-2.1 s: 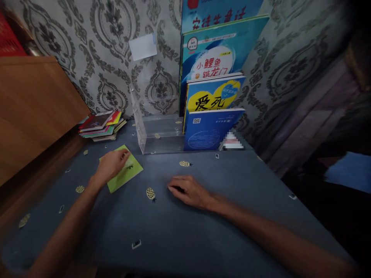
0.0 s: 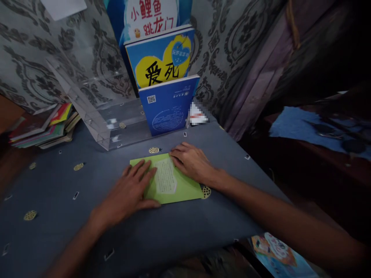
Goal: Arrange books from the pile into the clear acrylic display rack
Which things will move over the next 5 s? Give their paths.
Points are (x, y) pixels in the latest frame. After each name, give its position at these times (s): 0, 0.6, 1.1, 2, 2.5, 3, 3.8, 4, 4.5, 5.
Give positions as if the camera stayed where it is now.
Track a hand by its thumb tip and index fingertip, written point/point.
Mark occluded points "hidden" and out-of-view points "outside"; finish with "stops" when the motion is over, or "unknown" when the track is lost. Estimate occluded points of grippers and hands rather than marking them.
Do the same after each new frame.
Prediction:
green paperback with illustrated girl on cover: (166, 178) (170, 175) (169, 172) (168, 173) (166, 174) (167, 170) (168, 171) (167, 174) (168, 174) (174, 167)
left hand: (157, 195)/(156, 169) (141, 177)/(155, 168) (154, 170)/(156, 162) (155, 169)/(155, 160) (172, 167)/(178, 157) (194, 202)/(203, 190) (194, 206)/(201, 189) (158, 184)/(174, 177) (152, 184)/(175, 182) (152, 171)/(159, 161)
right hand: (171, 157)/(171, 160) (178, 159)/(185, 164) (167, 154)/(164, 155) (172, 145)/(160, 140) (172, 143)/(161, 139) (172, 145)/(161, 140) (171, 148)/(160, 143) stops

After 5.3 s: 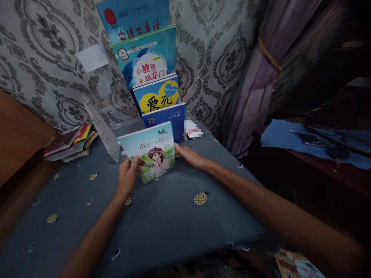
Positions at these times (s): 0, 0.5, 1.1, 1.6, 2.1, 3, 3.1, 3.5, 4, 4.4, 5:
green paperback with illustrated girl on cover: (150, 153) (166, 178) (170, 179) (170, 180) (169, 180) (168, 178) (168, 178) (162, 175) (158, 177) stops
left hand: (139, 156)/(142, 158) (151, 166)/(150, 163) (151, 169)/(151, 163) (151, 169)/(153, 162) (153, 170)/(156, 162) (188, 207)/(198, 197) (186, 207)/(197, 197) (164, 206)/(184, 203) (163, 204)/(175, 196) (155, 160)/(156, 153) (167, 165)/(170, 157)
right hand: (172, 144)/(164, 158) (168, 156)/(166, 152) (173, 156)/(172, 151) (165, 169)/(155, 164) (177, 154)/(169, 152) (176, 154)/(169, 151) (176, 155)/(169, 152) (175, 154)/(171, 153) (176, 152)/(174, 155) (177, 152)/(174, 154) (177, 148)/(178, 155)

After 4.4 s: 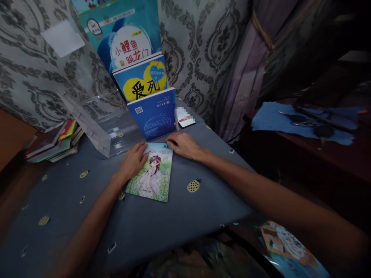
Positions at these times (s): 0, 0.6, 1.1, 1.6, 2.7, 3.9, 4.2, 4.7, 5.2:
green paperback with illustrated girl on cover: (151, 169) (151, 171) (149, 171) (148, 170) (146, 167) (144, 167) (143, 167) (144, 169) (146, 171)
left hand: (148, 153)/(148, 145) (159, 156)/(163, 148) (169, 174)/(161, 156) (160, 180)/(163, 161) (156, 180)/(152, 169) (143, 187)/(145, 179) (142, 186)/(144, 181) (138, 176)/(136, 172) (134, 174)/(132, 170)
right hand: (169, 142)/(166, 145) (169, 138)/(170, 145) (168, 139)/(170, 146) (166, 142)/(172, 149) (161, 155)/(159, 154) (156, 179)/(150, 174) (159, 174)/(153, 171) (159, 171)/(156, 171) (160, 164)/(161, 165)

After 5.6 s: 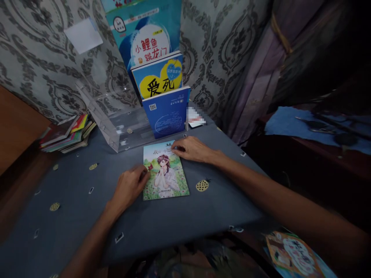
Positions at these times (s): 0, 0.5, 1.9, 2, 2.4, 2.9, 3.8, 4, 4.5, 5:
left hand: (148, 172)/(147, 176) (150, 172)/(151, 172) (149, 156)/(152, 153) (149, 156)/(152, 152) (162, 166)/(171, 162) (183, 189)/(189, 180) (184, 187)/(185, 177) (186, 191)/(188, 174) (188, 200)/(180, 196) (175, 185)/(178, 177)
right hand: (173, 150)/(171, 151) (174, 149)/(170, 149) (175, 148)/(170, 147) (174, 148)/(169, 147) (174, 149)/(169, 146) (174, 148)/(169, 145) (175, 147)/(169, 146) (175, 146)/(168, 145) (178, 141)/(173, 141) (180, 140)/(179, 144)

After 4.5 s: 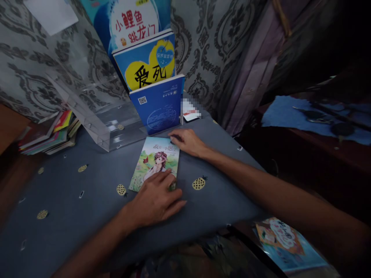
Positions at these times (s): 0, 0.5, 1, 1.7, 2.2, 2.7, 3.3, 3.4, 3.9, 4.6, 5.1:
left hand: (184, 201)/(176, 197) (170, 185)/(173, 176) (168, 180)/(166, 167) (170, 179)/(166, 170) (148, 163)/(149, 156) stops
right hand: (172, 138)/(167, 137) (174, 136)/(174, 140) (172, 135)/(169, 136) (167, 136)/(163, 139) (166, 146)/(160, 142) (166, 147)/(160, 142) (165, 146)/(160, 142) (165, 147)/(160, 142) (167, 147)/(162, 144) (163, 190)/(162, 185) (163, 189)/(162, 184)

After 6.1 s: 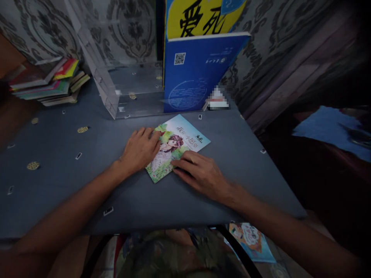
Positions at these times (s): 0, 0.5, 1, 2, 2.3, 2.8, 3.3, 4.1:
green paperback with illustrated girl on cover: (173, 146) (170, 147) (170, 147) (181, 145) (180, 146) (183, 149) stops
left hand: (159, 141)/(160, 134) (158, 141)/(160, 135) (158, 140)/(160, 135) (165, 137)/(163, 137) (165, 130)/(167, 123) (167, 133)/(167, 124) (166, 134)/(166, 125) (164, 132)/(164, 124)
right hand: (175, 168)/(171, 165) (179, 160)/(175, 159) (181, 156)/(177, 153) (194, 134)/(190, 126) (193, 129)/(189, 121) (193, 133)/(188, 123) (193, 136)/(189, 126) (193, 182)/(190, 148)

